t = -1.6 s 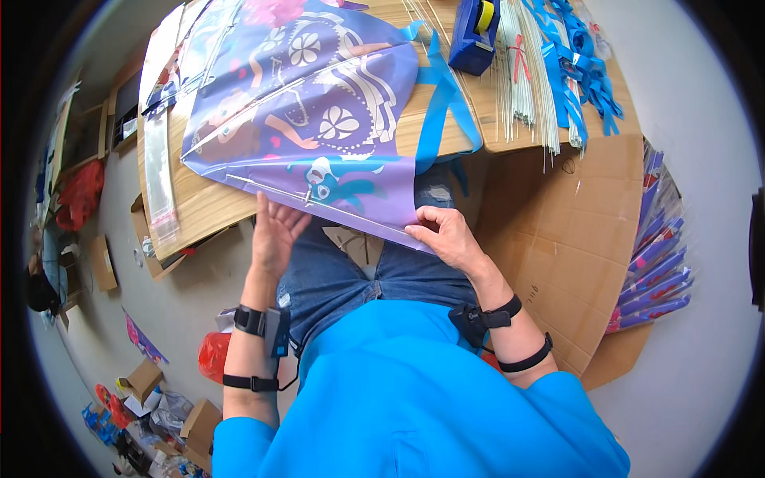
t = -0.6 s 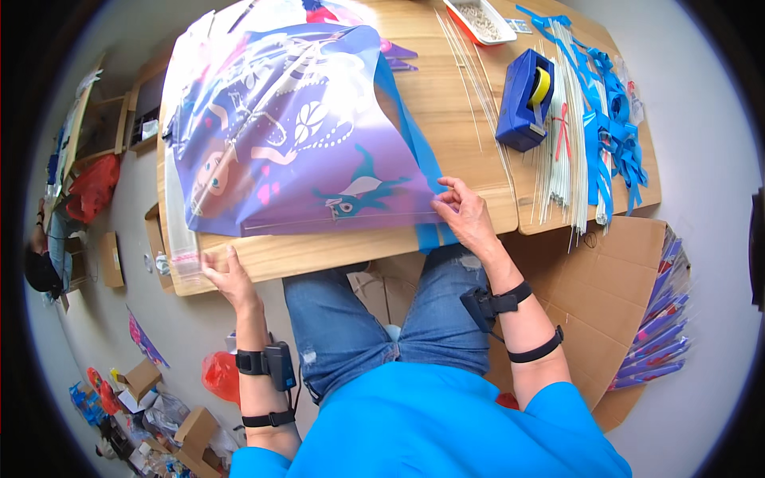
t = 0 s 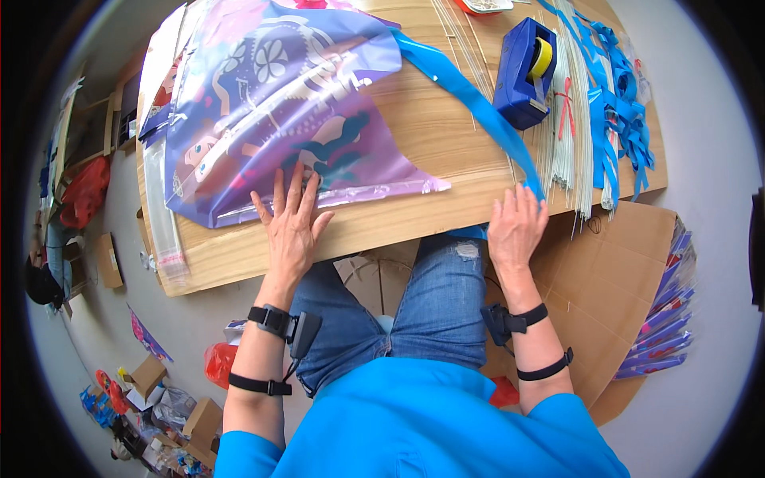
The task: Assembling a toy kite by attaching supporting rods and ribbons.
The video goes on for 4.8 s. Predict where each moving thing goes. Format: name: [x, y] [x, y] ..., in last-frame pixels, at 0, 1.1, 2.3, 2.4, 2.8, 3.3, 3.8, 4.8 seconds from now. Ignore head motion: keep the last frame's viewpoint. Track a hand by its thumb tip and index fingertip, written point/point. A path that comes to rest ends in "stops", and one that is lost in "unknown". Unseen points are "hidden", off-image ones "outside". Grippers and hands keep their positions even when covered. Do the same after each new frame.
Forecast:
purple princess kite: [281, 119] [296, 135] [296, 133] [296, 134] [296, 131] [287, 132] stops
left hand: [329, 211]/[313, 174] [393, 220]/[397, 159] [395, 225]/[387, 150] [395, 223]/[387, 149] [355, 235]/[349, 182] [370, 258]/[374, 220] [394, 258]/[408, 219] [394, 259]/[420, 220]
right hand: [492, 204]/[508, 184] [425, 208]/[428, 200] [399, 243]/[399, 210] [399, 243]/[400, 210] [401, 240]/[402, 212] [400, 185]/[388, 159] [396, 178]/[414, 160] [401, 185]/[417, 157]

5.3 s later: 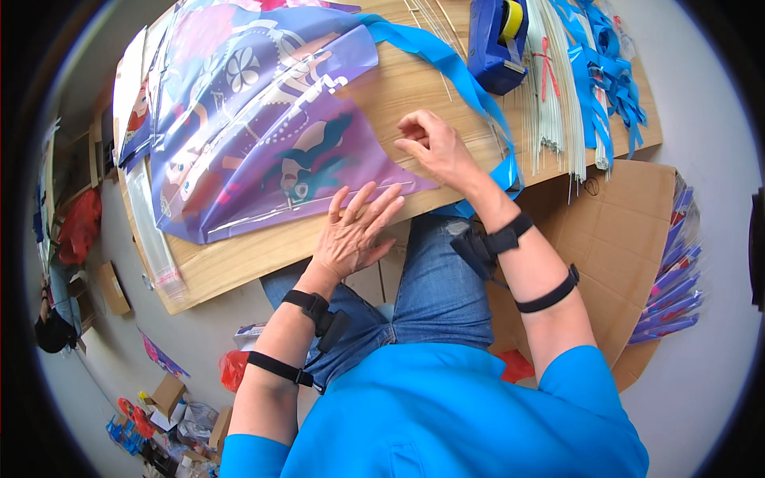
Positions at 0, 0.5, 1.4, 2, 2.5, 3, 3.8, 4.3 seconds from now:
left hand: [388, 244]/[398, 198] [385, 239]/[394, 193] [332, 245]/[307, 206] [328, 246]/[287, 209] [329, 250]/[292, 211] [314, 235]/[310, 223] [311, 244]/[288, 209] [323, 245]/[294, 204]
right hand: [400, 151]/[406, 132] [428, 213]/[428, 192] [369, 237]/[355, 207] [343, 257]/[324, 215] [408, 220]/[417, 175] [420, 218]/[418, 204] [432, 180]/[437, 168] [344, 263]/[343, 210]

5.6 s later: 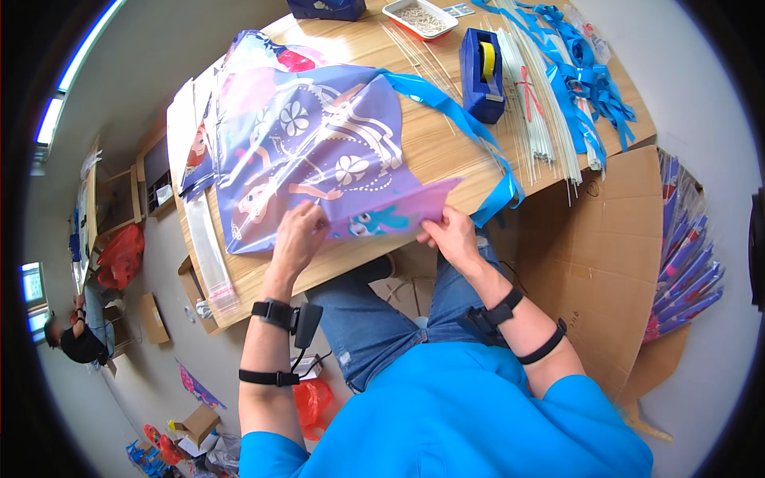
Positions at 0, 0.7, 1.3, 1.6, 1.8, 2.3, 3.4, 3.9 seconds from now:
purple princess kite: [313, 158] [324, 156] [331, 162] [315, 157] [320, 155] [332, 169] [363, 154] [390, 90]
left hand: [325, 230]/[322, 221] [331, 234]/[333, 216] [423, 250]/[417, 217] [416, 211]/[399, 182] [413, 223]/[396, 189] [434, 252]/[437, 239] [336, 259]/[307, 194] [246, 167]/[254, 118]
right hand: [424, 222]/[426, 218] [458, 215]/[461, 217] [468, 257]/[472, 250] [466, 221]/[466, 220] [471, 209]/[474, 213] [463, 246]/[459, 256] [569, 225]/[558, 221] [611, 146]/[587, 127]

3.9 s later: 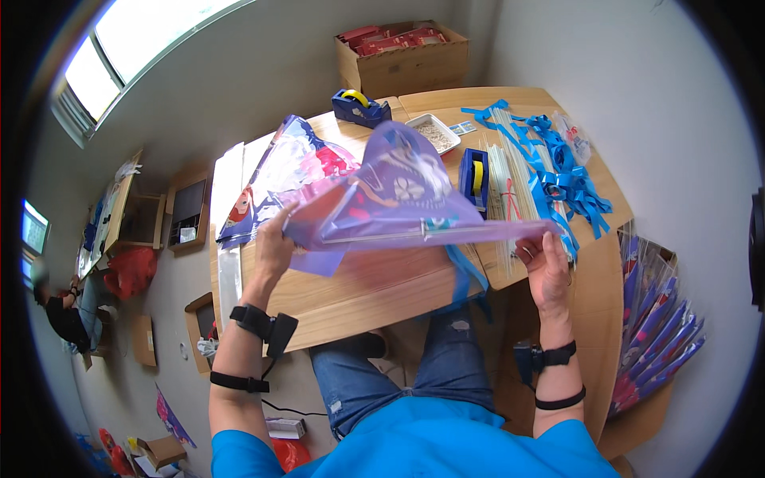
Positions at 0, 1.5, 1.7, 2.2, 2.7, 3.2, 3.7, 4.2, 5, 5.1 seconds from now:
purple princess kite: [394, 203] [305, 253] [303, 257] [306, 254] [304, 262] [306, 265] [307, 269] stops
blue ribbon kite tail: [464, 272] [367, 212] [375, 213] [381, 213] [393, 228] [374, 199] [374, 206] stops
left hand: [284, 238]/[297, 203] [242, 326]/[241, 301] [244, 325]/[244, 301] [268, 330]/[268, 302] [339, 348]/[323, 317] [350, 343]/[335, 317] [355, 313]/[339, 285] [365, 307]/[341, 279] [368, 313]/[339, 278] [367, 314]/[340, 280]
right hand: [549, 235]/[533, 225] [401, 278]/[414, 260] [405, 318]/[415, 311] [414, 313]/[420, 310] [459, 209]/[459, 204] [379, 230]/[373, 225] [366, 297]/[363, 292] [363, 299]/[363, 294] [388, 294]/[384, 288] [387, 297]/[383, 290]

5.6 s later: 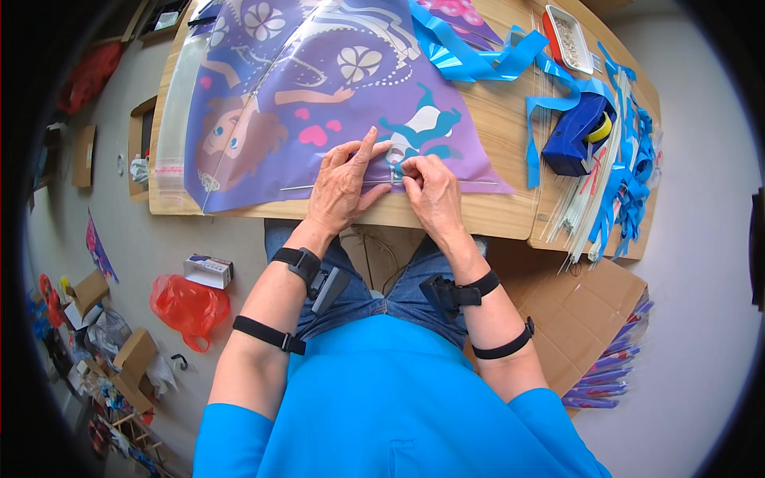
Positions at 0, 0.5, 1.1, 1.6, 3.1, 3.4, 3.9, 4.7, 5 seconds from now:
left hand: [383, 187]/[374, 126] [382, 186]/[373, 124] [307, 194]/[295, 162] [252, 213]/[240, 179] [264, 209]/[271, 179] [262, 210]/[268, 179] [248, 217]/[263, 181] [374, 218]/[358, 158] unknown
right hand: [407, 178]/[406, 169] [389, 171]/[389, 166] [390, 193]/[388, 185] [274, 187]/[272, 179] [332, 193]/[329, 190] [392, 200]/[389, 196] [513, 214]/[517, 213] [388, 193]/[398, 190] [427, 188]/[434, 190]

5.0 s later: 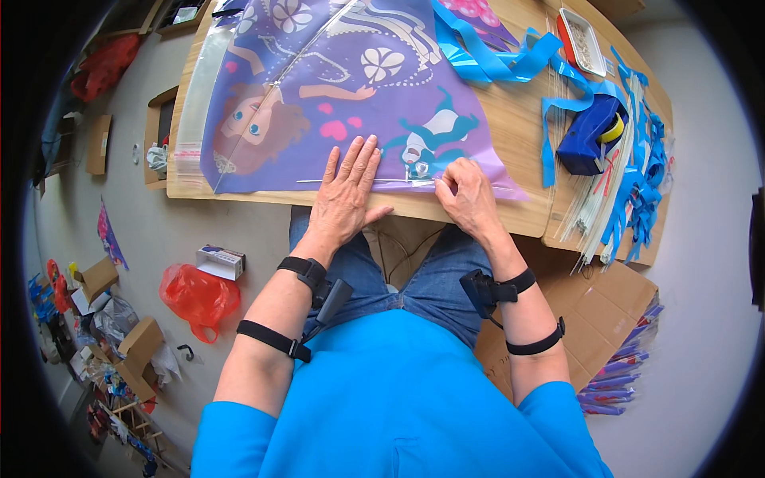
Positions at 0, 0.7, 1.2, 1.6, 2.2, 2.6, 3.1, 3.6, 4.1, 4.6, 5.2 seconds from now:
strip of clear tape: [460, 186] [500, 196] [581, 232] [561, 271] hidden hidden hidden hidden hidden hidden hidden
right hand: [444, 181]/[451, 184] [535, 205]/[539, 212] [607, 244]/[606, 252] [583, 288]/[581, 296] [461, 294]/[469, 273] [544, 274]/[544, 251] [516, 282]/[528, 267] [510, 272]/[511, 243] [503, 272]/[519, 237] [515, 198]/[516, 194] [514, 204]/[517, 200]

